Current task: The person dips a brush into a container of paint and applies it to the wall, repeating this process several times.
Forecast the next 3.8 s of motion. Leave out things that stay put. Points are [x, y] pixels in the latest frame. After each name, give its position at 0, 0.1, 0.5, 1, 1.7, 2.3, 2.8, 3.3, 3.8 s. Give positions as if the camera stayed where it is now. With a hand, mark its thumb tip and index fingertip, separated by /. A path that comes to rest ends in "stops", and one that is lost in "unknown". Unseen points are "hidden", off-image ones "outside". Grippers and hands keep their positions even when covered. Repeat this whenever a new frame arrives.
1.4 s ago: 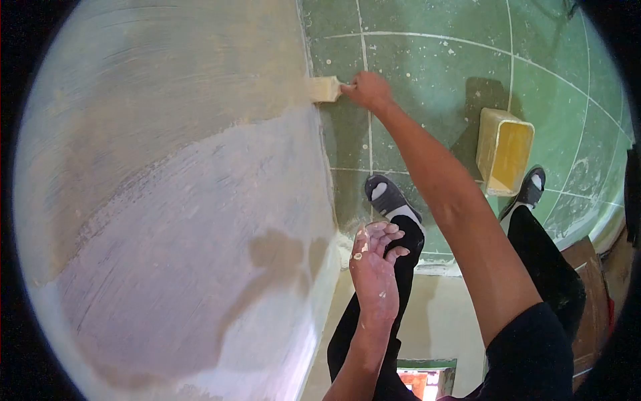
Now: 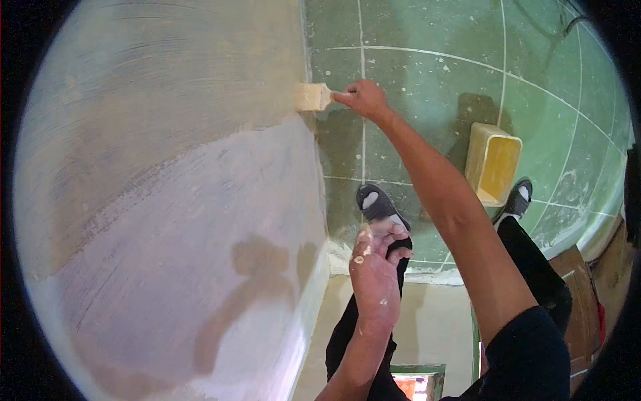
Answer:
wide paintbrush with wooden handle: [317, 96] [317, 99] [298, 100] [277, 100] [225, 86] [219, 90] [315, 98] [49, 214] [347, 125]
left hand: [358, 234]/[387, 225] [355, 233]/[386, 224] [352, 235]/[376, 227] [355, 234]/[375, 227] [387, 239]/[400, 233] [384, 234]/[397, 229] [385, 232]/[397, 226] [404, 243]/[412, 230] [407, 241]/[415, 230]
right hand: [332, 98]/[348, 100] [330, 99]/[347, 99] [311, 104]/[335, 99] [298, 99]/[325, 103] [258, 83]/[304, 92] [246, 83]/[295, 82] [326, 90]/[349, 87] [53, 208]/[117, 157] [368, 127]/[392, 136]

